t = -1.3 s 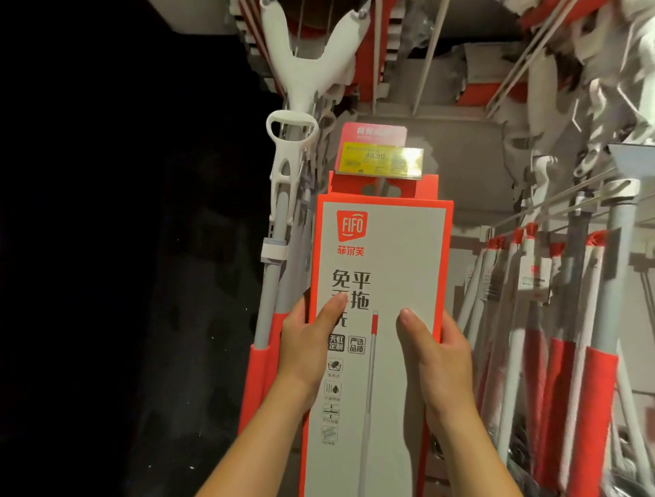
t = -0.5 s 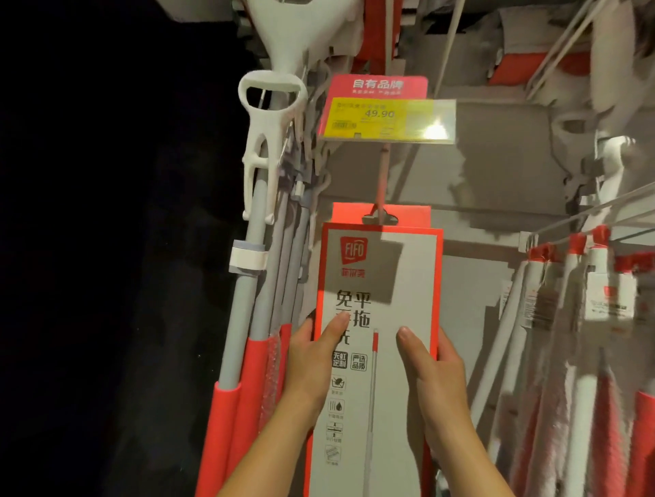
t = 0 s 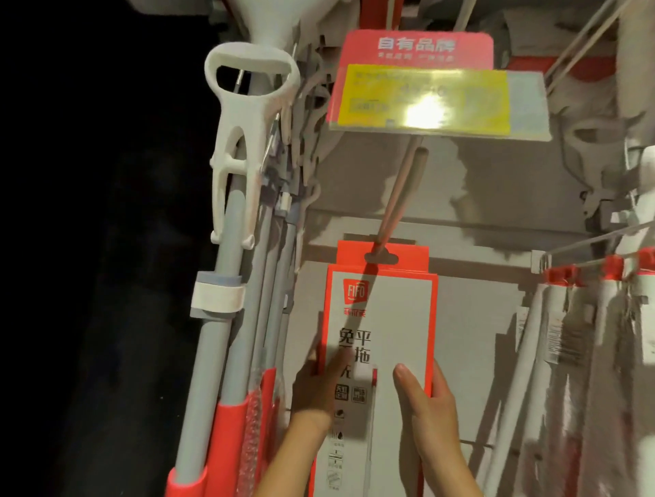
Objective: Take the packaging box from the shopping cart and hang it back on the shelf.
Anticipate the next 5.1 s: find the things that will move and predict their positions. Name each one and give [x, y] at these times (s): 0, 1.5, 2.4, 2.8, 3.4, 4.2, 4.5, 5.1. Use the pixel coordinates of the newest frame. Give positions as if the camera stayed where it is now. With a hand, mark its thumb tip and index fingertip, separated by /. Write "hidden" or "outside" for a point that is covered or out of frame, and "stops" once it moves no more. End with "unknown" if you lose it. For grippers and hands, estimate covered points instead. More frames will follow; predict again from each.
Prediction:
red and white mop box: [376, 389] outside stops

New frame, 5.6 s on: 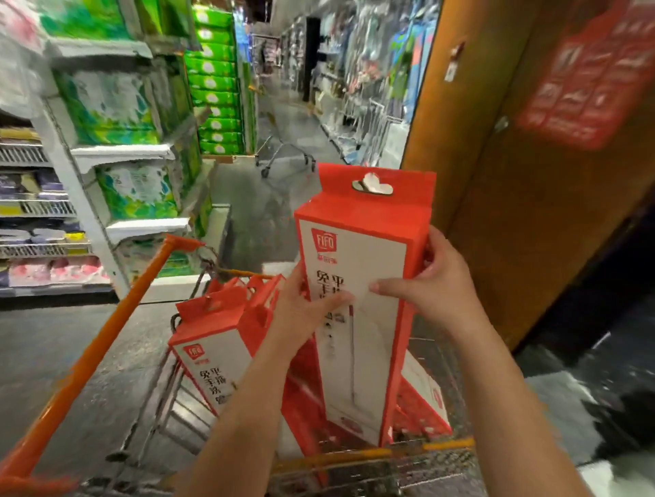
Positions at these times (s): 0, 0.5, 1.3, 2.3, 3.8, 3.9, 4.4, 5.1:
red and white mop box: [360, 313] [583, 262] outside outside outside outside outside outside
left hand: [346, 301]/[329, 268] [638, 230]/[571, 176] unknown
right hand: [368, 286]/[397, 237] outside unknown

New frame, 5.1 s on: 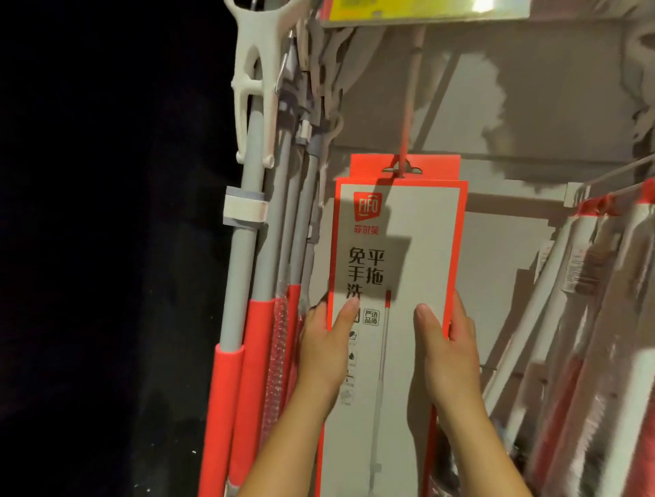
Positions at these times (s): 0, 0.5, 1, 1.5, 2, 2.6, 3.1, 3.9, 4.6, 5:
red and white mop box: [389, 348] [378, 375] [385, 367] stops
left hand: [360, 297]/[358, 291] [357, 390]/[339, 345] outside unknown
right hand: [420, 306]/[440, 275] [405, 398]/[411, 352] outside unknown

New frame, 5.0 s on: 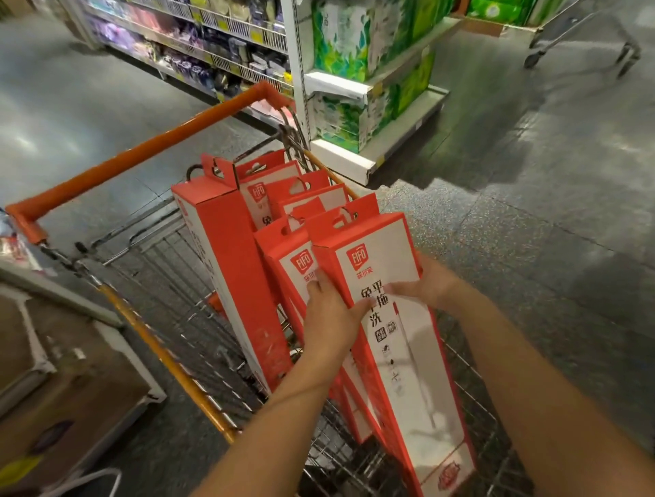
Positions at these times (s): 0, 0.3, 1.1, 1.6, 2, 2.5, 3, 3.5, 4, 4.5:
red and white mop box: [397, 348] [396, 351] [414, 310] hidden hidden hidden hidden hidden hidden hidden
left hand: [375, 295]/[323, 263] [378, 288]/[322, 260] [396, 159]/[350, 79] unknown
right hand: [383, 291]/[395, 261] [383, 293]/[393, 260] [452, 200]/[583, 103] unknown

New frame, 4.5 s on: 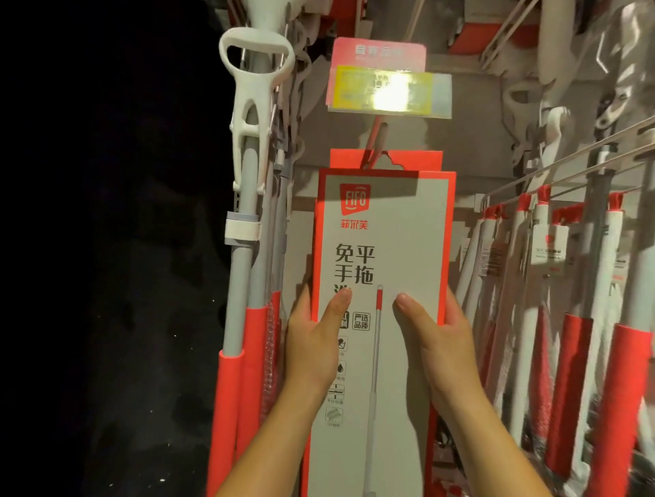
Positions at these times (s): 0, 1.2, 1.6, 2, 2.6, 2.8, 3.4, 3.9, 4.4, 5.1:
red and white mop box: [377, 338] [357, 352] [366, 343] stops
left hand: [351, 291]/[340, 270] [338, 336]/[323, 296] [346, 416]/[325, 365] outside unknown
right hand: [390, 298]/[408, 264] [388, 333]/[395, 299] [388, 399]/[395, 366] outside/[411, 476] unknown

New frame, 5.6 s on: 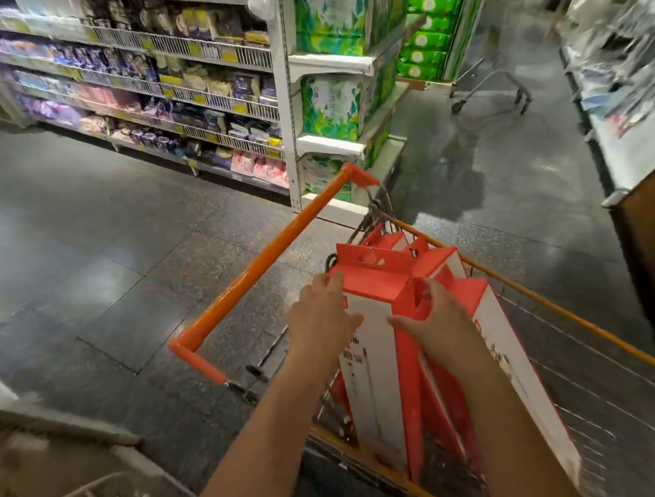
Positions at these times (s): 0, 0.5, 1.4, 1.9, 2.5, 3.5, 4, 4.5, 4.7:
red and white mop box: [379, 364] [379, 361] [442, 330] outside hidden hidden hidden hidden hidden
left hand: [362, 308]/[341, 265] [362, 309]/[334, 259] [436, 293]/[422, 225] unknown
right hand: [384, 319]/[415, 278] [370, 321]/[399, 280] [494, 280]/[622, 190] unknown

